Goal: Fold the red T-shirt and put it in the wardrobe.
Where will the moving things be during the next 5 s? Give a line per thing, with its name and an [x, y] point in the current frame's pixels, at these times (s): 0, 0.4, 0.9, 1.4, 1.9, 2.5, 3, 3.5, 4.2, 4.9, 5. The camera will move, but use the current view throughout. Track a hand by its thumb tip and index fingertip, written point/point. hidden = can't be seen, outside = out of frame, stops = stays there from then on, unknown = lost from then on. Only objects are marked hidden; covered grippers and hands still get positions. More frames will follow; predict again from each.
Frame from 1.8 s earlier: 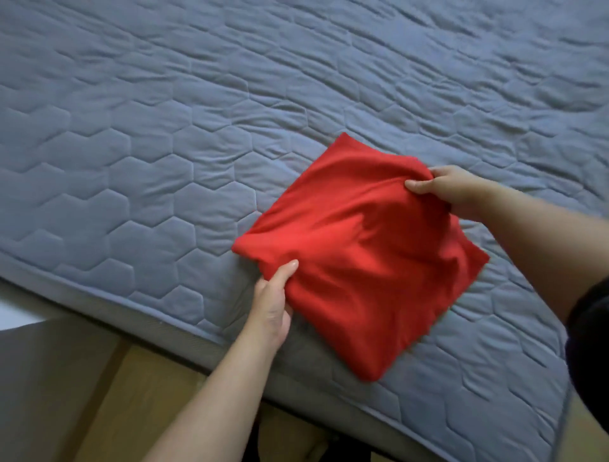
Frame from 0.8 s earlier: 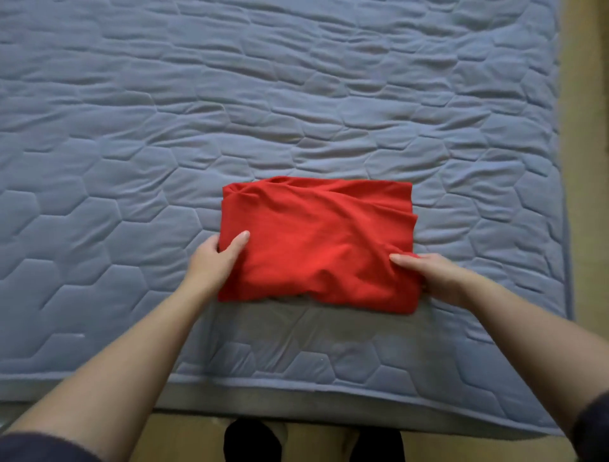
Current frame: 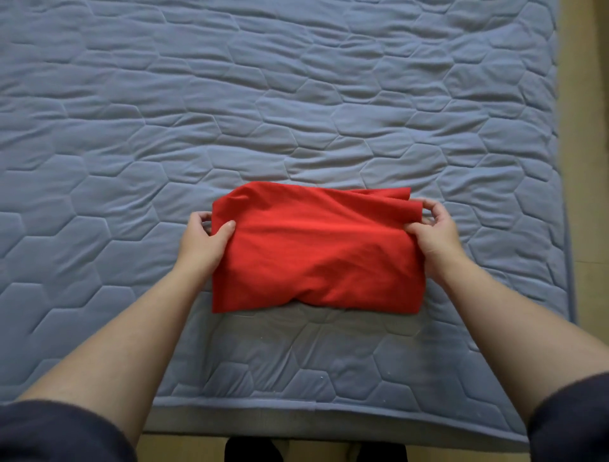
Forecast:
red T-shirt: [319, 249] [314, 249] [300, 254] hidden hidden hidden hidden hidden hidden hidden hidden
left hand: [232, 219]/[215, 215] [233, 288]/[231, 292] [287, 278]/[282, 268] unknown
right hand: [403, 230]/[407, 202] [340, 214]/[343, 177] [308, 220]/[310, 217] unknown

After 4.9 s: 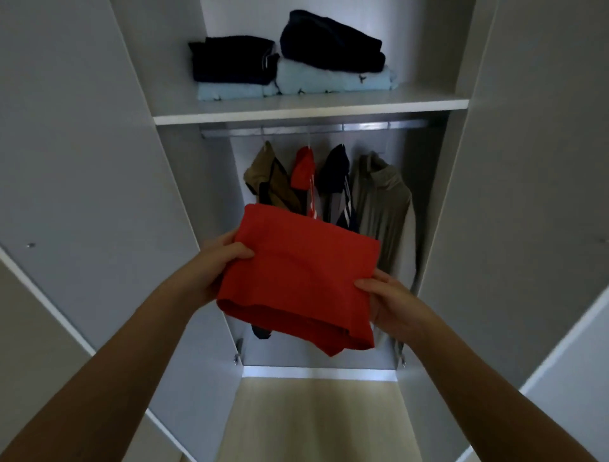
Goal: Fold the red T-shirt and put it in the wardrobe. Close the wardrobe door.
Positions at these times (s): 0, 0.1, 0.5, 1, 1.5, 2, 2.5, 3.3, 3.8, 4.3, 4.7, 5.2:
red T-shirt: [301, 276] [295, 248] [250, 128] [223, 47] [229, 95] [213, 91] [215, 93] [215, 93] [215, 93] hidden hidden hidden
white wardrobe door with black knob: [100, 219] [100, 219] [100, 219] [100, 219] [100, 219] [100, 219] [100, 219] outside [24, 120] [182, 114] [198, 104] [209, 100]
left hand: [258, 253]/[266, 234] [268, 217]/[262, 211] [216, 110]/[219, 113] [181, 56]/[188, 50] [220, 104]/[222, 93] [196, 100]/[196, 83] [144, 170]/[142, 158] outside [37, 152]/[23, 140] [267, 129]/[245, 67] [299, 127]/[283, 74] [305, 121]/[291, 77]
right hand: [346, 280]/[337, 264] [336, 237]/[329, 228] [279, 107]/[272, 107] [256, 52]/[245, 39] [229, 97]/[229, 86] [210, 96]/[217, 87] [186, 148]/[177, 131] outside [70, 230]/[76, 177] [269, 194]/[264, 190] [303, 175]/[291, 181] [306, 169]/[294, 170]

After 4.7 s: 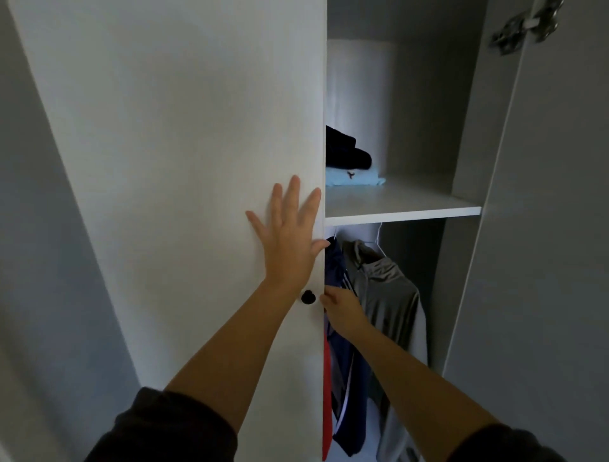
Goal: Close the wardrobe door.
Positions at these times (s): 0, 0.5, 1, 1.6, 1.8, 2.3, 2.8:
white wardrobe door with black knob: [200, 229] [208, 217] [223, 250] stops
white wardrobe door with black knob: [542, 248] [542, 248] [542, 248] [555, 265] [533, 283] [422, 263] [403, 233]
left hand: [326, 245]/[310, 190] [322, 232]/[308, 187] [554, 279]/[530, 246] outside outside [420, 272]/[407, 255] [320, 262]/[309, 259]
right hand: [327, 298]/[314, 307] [322, 284]/[309, 288] [569, 352]/[547, 336] outside outside [424, 350]/[418, 355] [343, 285]/[333, 288]

